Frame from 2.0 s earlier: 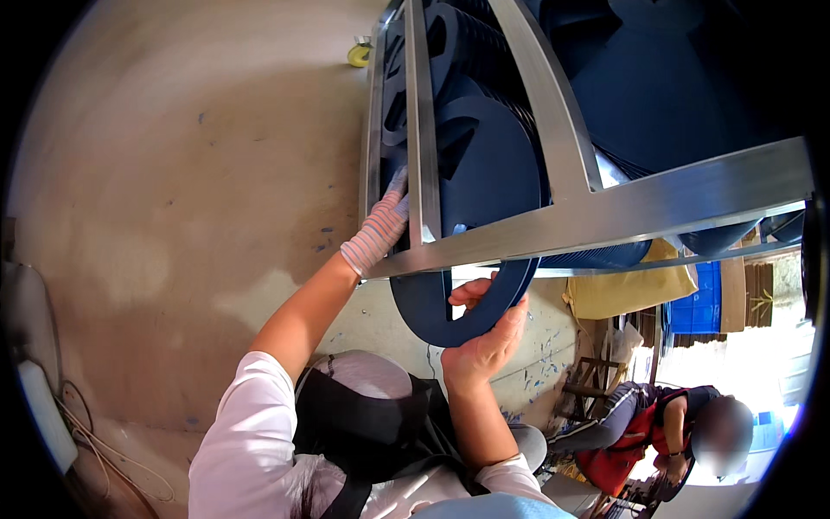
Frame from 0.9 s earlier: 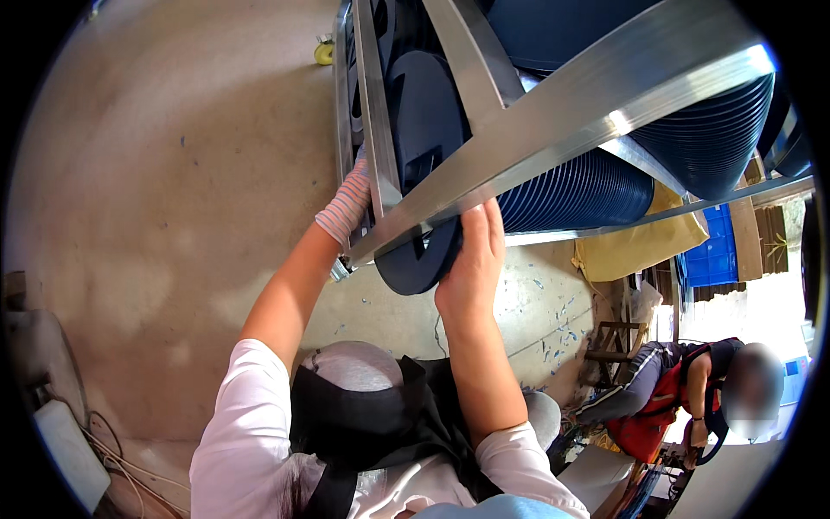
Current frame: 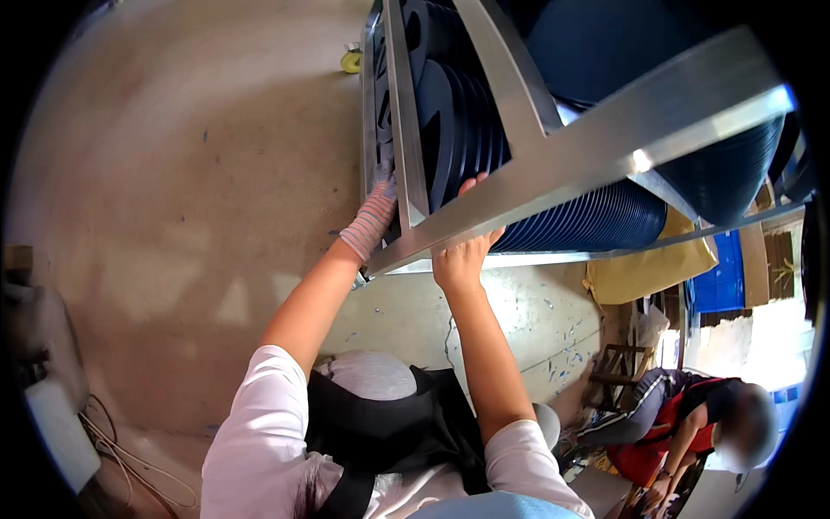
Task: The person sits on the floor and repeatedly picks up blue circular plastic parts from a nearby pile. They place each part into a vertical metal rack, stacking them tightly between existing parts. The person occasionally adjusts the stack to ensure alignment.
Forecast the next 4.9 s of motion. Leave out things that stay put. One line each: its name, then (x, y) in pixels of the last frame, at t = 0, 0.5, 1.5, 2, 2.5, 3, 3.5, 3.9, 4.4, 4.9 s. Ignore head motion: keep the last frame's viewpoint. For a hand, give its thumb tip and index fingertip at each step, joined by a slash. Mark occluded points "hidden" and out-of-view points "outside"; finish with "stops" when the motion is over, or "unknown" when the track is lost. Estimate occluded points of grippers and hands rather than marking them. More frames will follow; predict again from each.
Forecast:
blue plastic reel: (437, 135) (453, 181) stops
left hand: (400, 173)/(395, 170) (378, 184)/(391, 181) (337, 176)/(350, 171) (365, 180)/(374, 178) (338, 187)/(356, 180) (332, 202)/(355, 191) (322, 208)/(340, 193) (326, 209)/(340, 196) (326, 217)/(345, 206) (328, 223)/(345, 215)
right hand: (440, 221)/(459, 189) (493, 319)/(513, 290) (440, 363)/(442, 335) (447, 257)/(476, 209) (450, 247)/(465, 212) (441, 229)/(456, 195) (444, 231)/(453, 202) (444, 234)/(456, 210) (443, 187)/(455, 191) (428, 277)/(427, 265)

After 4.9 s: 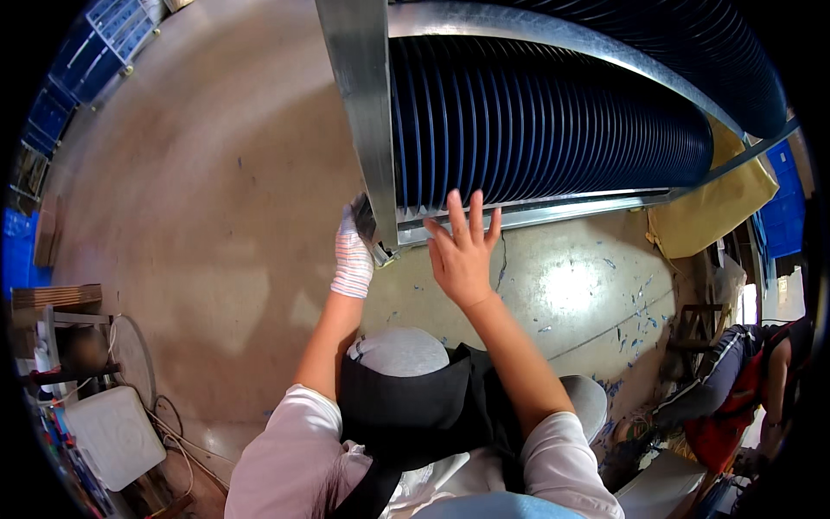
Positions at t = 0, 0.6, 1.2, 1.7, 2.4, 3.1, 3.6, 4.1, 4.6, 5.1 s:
left hand: (343, 206)/(364, 199) (347, 206)/(370, 196) (347, 208)/(367, 197) (347, 207)/(366, 198) (339, 209)/(359, 199) (321, 240)/(335, 258) (476, 247)/(471, 233) (558, 120)/(567, 77) unknown
right hand: (434, 237)/(431, 224) (412, 105)/(424, 75) (408, 99)/(418, 79) (410, 94)/(416, 74) (420, 204)/(417, 159) (518, 284)/(515, 266) (516, 366)/(515, 336) (565, 324)/(567, 309) (605, 338)/(606, 327) (601, 325)/(602, 315)

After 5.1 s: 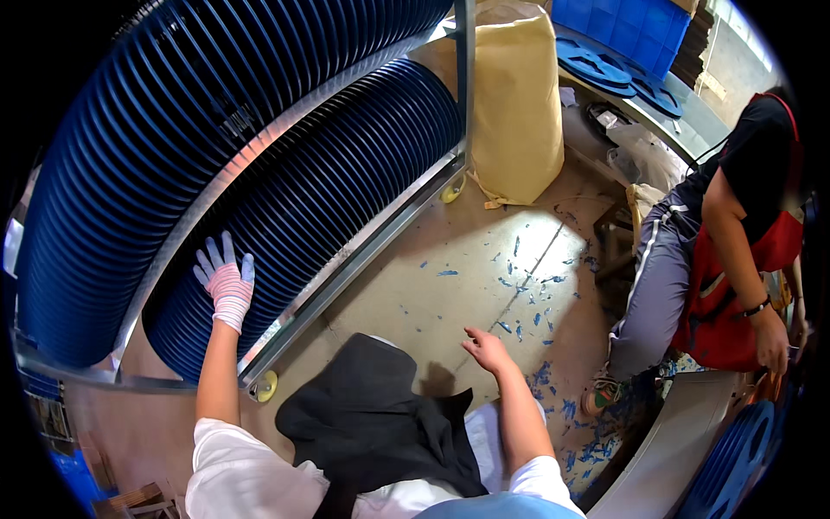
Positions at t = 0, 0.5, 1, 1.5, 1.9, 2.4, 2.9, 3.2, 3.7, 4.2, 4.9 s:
left hand: (248, 257)/(224, 230) (279, 220)/(260, 187) (272, 225)/(248, 191) (263, 226)/(238, 196) (219, 230)/(204, 213) (292, 136)/(282, 122) (296, 137)/(290, 121) (295, 137)/(287, 122) (283, 140)/(276, 124) (279, 143)/(275, 125) (284, 139)/(282, 123)
right hand: (462, 343)/(466, 328) (491, 261)/(492, 248) (456, 169)/(456, 160) (454, 129)/(458, 110) (464, 146)/(462, 130) (513, 183)/(512, 178) (504, 184)/(505, 180) (506, 187)/(507, 186) (525, 196)/(524, 193) (529, 198)/(528, 194) (561, 179)/(513, 162)

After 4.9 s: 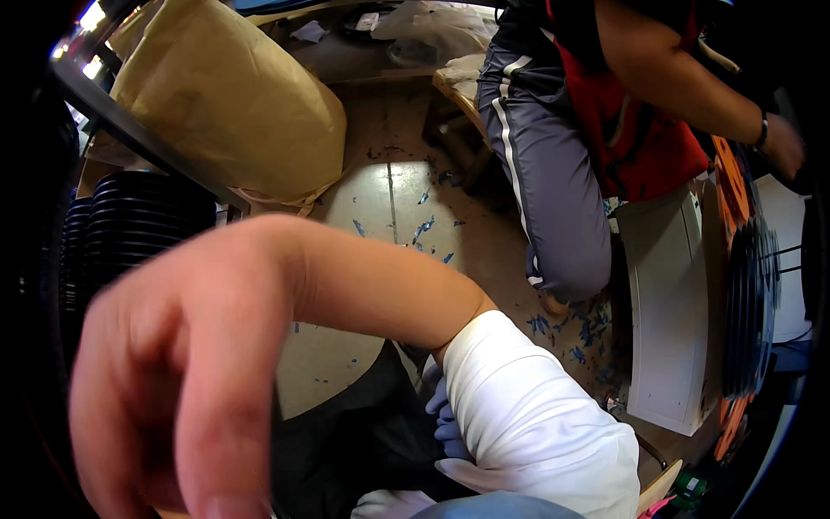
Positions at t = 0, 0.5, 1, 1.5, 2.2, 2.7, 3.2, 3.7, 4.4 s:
left hand: (101, 370)/(87, 355) (135, 352)/(112, 315) (178, 475)/(154, 507) (201, 495)/outside unknown
right hand: outside (239, 506)/outside (240, 498)/outside (220, 492)/outside (168, 485)/(162, 495) (154, 500)/(151, 505) (157, 462)/(146, 461) (160, 456)/(146, 455) (169, 489)/(161, 485)

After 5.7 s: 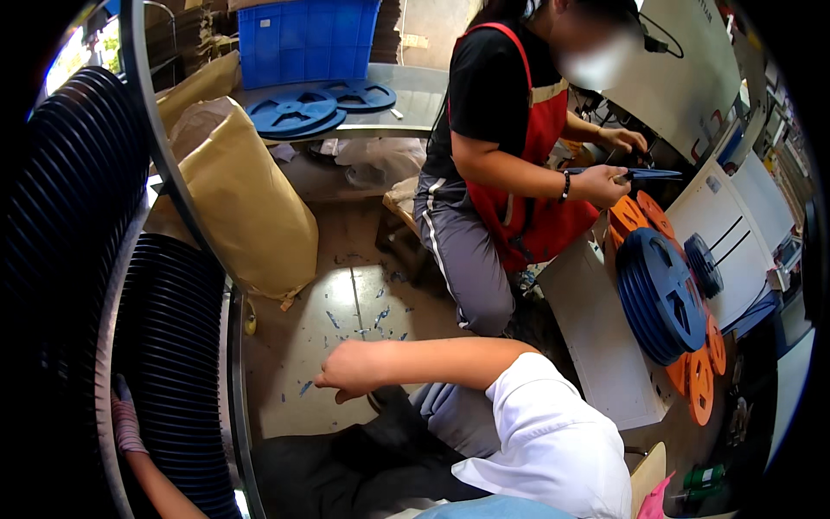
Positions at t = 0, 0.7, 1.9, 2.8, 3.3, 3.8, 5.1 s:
left hand: (119, 383)/(96, 372) (122, 400)/(112, 371) (115, 393)/(98, 374) (113, 385)/(101, 369) stops
right hand: (343, 401)/(328, 383) (371, 460)/(353, 447) (371, 463)/(354, 450) (364, 460)/(348, 445) (363, 461)/(348, 446) (362, 463)/(346, 448) (368, 463)/(353, 449)

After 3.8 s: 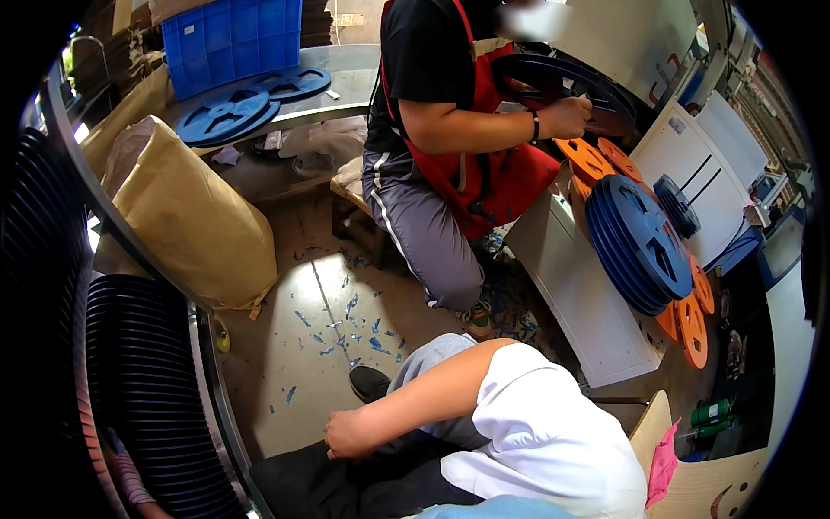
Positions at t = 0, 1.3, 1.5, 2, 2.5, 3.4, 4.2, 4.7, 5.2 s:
right hand: (360, 462)/(341, 450) (366, 461)/(348, 450) (363, 465)/(344, 454) (371, 468)/(348, 458) (371, 469)/(351, 457) (368, 462)/(351, 453) (205, 314)/(195, 301) (178, 287)/(166, 275) (168, 292)/(167, 288)

